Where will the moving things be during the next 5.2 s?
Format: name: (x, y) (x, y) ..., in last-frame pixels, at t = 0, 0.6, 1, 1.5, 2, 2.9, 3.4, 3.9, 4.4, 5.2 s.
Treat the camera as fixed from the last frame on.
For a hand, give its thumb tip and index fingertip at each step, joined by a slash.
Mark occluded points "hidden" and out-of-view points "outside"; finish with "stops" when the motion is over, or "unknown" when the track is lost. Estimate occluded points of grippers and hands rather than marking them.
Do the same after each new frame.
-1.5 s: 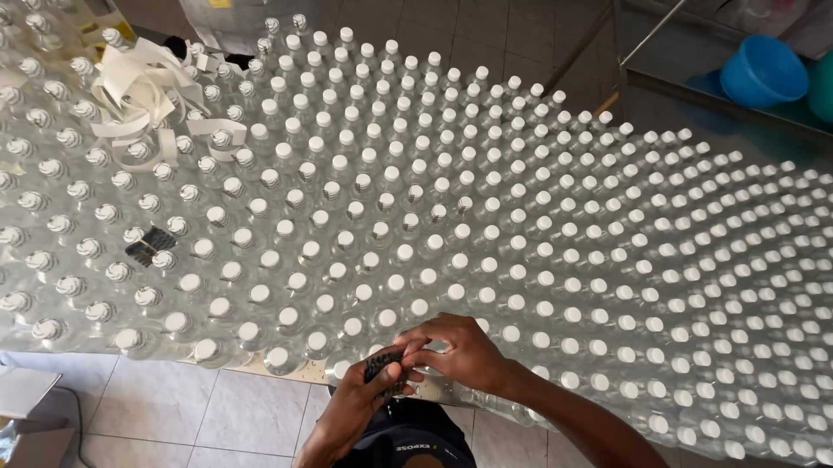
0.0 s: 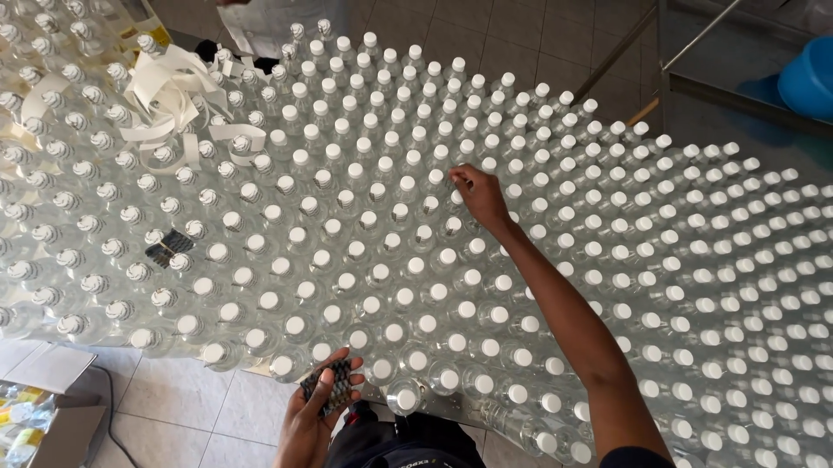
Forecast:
clear cap seal with black print: (456, 178) (459, 184) (457, 184) (459, 189) (460, 192) (459, 189) (458, 199) stops
right hand: (456, 177)/(449, 173) (463, 179)/(457, 177) (464, 178)/(457, 175) (457, 191)/(465, 188) (464, 191)/(462, 191) (458, 193)/(462, 191) (456, 202)/(460, 198) (458, 206)/(449, 190) (449, 203)/(447, 191) (455, 208)/(444, 195)

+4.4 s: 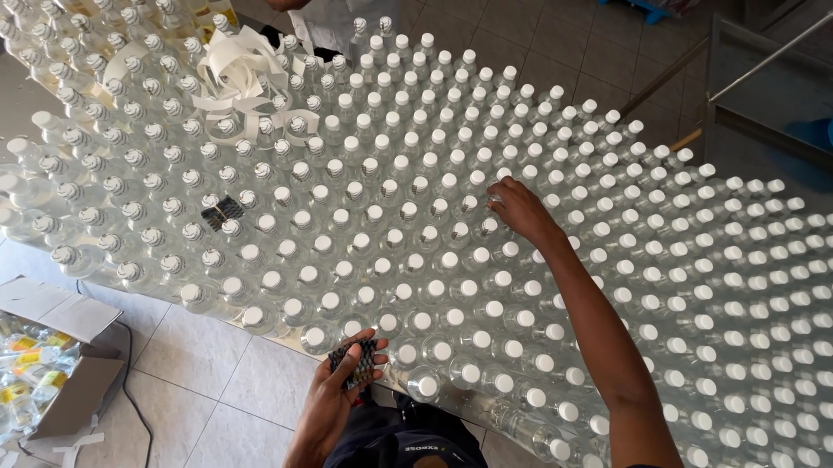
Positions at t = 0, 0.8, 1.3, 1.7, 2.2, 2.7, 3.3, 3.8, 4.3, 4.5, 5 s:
stack of black printed cap seals: (353, 363) (355, 364) (375, 352) (416, 348) (418, 360) (392, 354) (388, 354) (391, 360) (418, 362) (417, 371) (414, 381)
clear cap seal with black print: hidden hidden hidden hidden (450, 336) (529, 178) (526, 192) stops
left hand: (357, 347)/(374, 333) (357, 349)/(374, 333) (379, 338)/(398, 322) (425, 340)/(443, 342) (431, 352)/(449, 351) (399, 346)/(415, 332) (393, 341)/(407, 332) (396, 348)/(411, 334) (430, 355)/(447, 349) (429, 363)/(443, 364) (426, 376)/(442, 365)
right hand: (489, 206)/(488, 194) (495, 211)/(486, 197) (498, 220)/(492, 205) (436, 348)/(426, 326) (442, 345)/(436, 326) (530, 179)/(526, 169) (522, 195)/(526, 187) (526, 200)/(527, 181) (436, 356)/(430, 338) (436, 373)/(428, 349) (453, 360)/(444, 340)

